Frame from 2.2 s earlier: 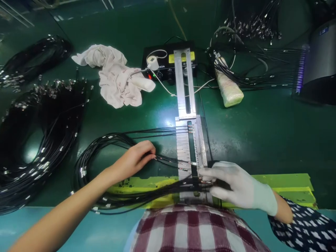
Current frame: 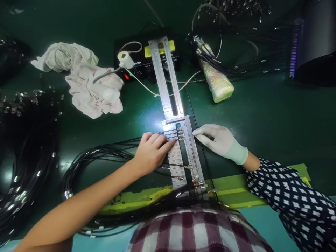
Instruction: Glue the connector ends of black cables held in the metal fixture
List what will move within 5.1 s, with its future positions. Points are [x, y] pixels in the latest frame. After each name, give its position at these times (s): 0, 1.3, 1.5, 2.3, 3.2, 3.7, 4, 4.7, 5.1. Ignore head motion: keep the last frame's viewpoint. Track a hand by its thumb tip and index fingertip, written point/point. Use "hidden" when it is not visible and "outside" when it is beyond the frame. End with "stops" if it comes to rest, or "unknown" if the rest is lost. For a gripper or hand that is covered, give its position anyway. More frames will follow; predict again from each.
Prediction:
looped bundle of black cables with metal connectors: [113, 178] [114, 175] [114, 174] [110, 186] [117, 176] [116, 182] [115, 185] [118, 176] [118, 176]
left hand: [168, 147]/[177, 140] [160, 149]/[168, 144] [158, 150]/[168, 145] [141, 168]/[144, 168] [169, 153]/[176, 148] [167, 155]/[177, 147] [173, 152]/[180, 144] [161, 160]/[172, 153] [163, 159]/[173, 151]
right hand: [198, 135]/[193, 135] [199, 139]/[195, 140] [199, 139]/[195, 140] [198, 141]/[195, 141] [199, 140]/[195, 141] [199, 139]/[196, 141] [200, 145]/[197, 146] [200, 143]/[196, 143] [204, 152]/[187, 151]

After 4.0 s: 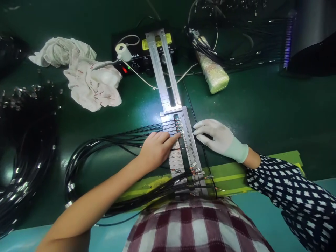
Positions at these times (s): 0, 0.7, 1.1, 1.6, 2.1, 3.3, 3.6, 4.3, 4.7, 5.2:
left hand: [172, 141]/[178, 134] [160, 149]/[171, 142] [162, 148]/[171, 140] [141, 153]/[145, 150] [138, 150]/[144, 145] [169, 157]/[169, 152] [163, 153]/[167, 149] [167, 153]/[177, 146] [162, 151]/[172, 145] [169, 150]/[175, 144]
right hand: [198, 134]/[195, 136] [198, 132]/[194, 133] [201, 142]/[185, 140] [202, 141]/[188, 138] [199, 139]/[189, 138] [199, 139]/[190, 138] [199, 139]/[190, 139] [198, 139]/[190, 139] [198, 138]/[191, 139] [199, 142]/[189, 138]

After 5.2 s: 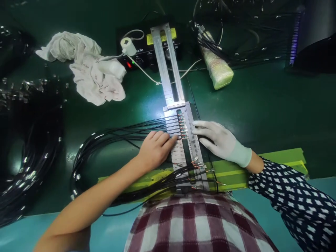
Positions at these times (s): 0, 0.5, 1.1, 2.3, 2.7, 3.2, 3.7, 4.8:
looped bundle of black cables with metal connectors: [118, 162] [117, 161] [121, 157] [115, 166] [116, 163] [122, 161] [111, 145] [114, 136]
slotted metal fixture with hinged lid: [177, 111] [177, 111] [177, 111] [177, 111] [176, 106] [177, 99] [175, 97] [175, 97]
left hand: [172, 145]/[177, 138] [164, 152]/[171, 147] [170, 148]/[178, 141] [168, 133]/[172, 125] [167, 105]/[162, 107] [154, 188]/[151, 183] [131, 172]/[130, 162] [166, 139]/[173, 135]
right hand: [201, 138]/[192, 133] [200, 135]/[193, 134] [201, 135]/[193, 134] [194, 135]/[188, 126] [188, 124]/[184, 119] [188, 119]/[185, 114] [192, 125]/[188, 116] [198, 123]/[192, 120]

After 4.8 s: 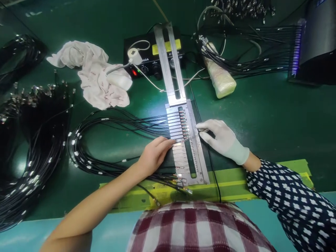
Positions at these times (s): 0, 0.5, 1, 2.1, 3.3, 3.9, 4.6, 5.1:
left hand: [169, 146]/[176, 142] [172, 145]/[180, 141] [173, 149]/[181, 141] [169, 166]/[170, 167] [173, 154]/[182, 145] [166, 163]/[170, 162] [166, 155]/[178, 149] [166, 156]/[176, 149]
right hand: [201, 131]/[195, 128] [201, 132]/[196, 130] [201, 132]/[195, 130] [204, 136]/[199, 136] [204, 136]/[199, 136] [205, 141]/[200, 140] stops

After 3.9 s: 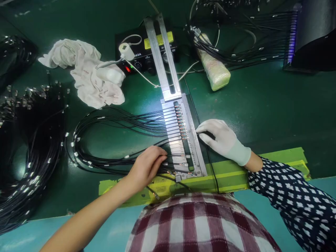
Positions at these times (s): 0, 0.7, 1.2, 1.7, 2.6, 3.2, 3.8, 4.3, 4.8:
left hand: [164, 157]/[167, 157] [163, 149]/[175, 143] [163, 151]/[173, 144] [166, 165]/[168, 165] [169, 152]/[179, 145] [168, 155]/[177, 147] [160, 175]/[163, 173] [160, 159]/[166, 156] [151, 158]/[167, 151]

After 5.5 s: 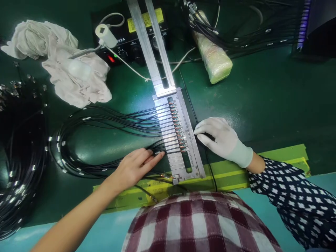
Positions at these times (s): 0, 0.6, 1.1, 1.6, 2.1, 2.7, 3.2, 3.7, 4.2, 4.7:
looped bundle of black cables with metal connectors: [106, 141] [107, 141] [106, 147] [103, 149] [104, 146] [106, 143] [104, 146] [105, 147] [104, 149] [106, 146]
left hand: [149, 160]/[164, 151] [154, 164]/[167, 154] [153, 171]/[162, 161] [169, 165]/[178, 157] [175, 165]/[186, 155] [170, 166]/[180, 155] [165, 172]/[175, 159] [163, 180]/[166, 176] [173, 167]/[182, 160] [176, 169]/[186, 160]

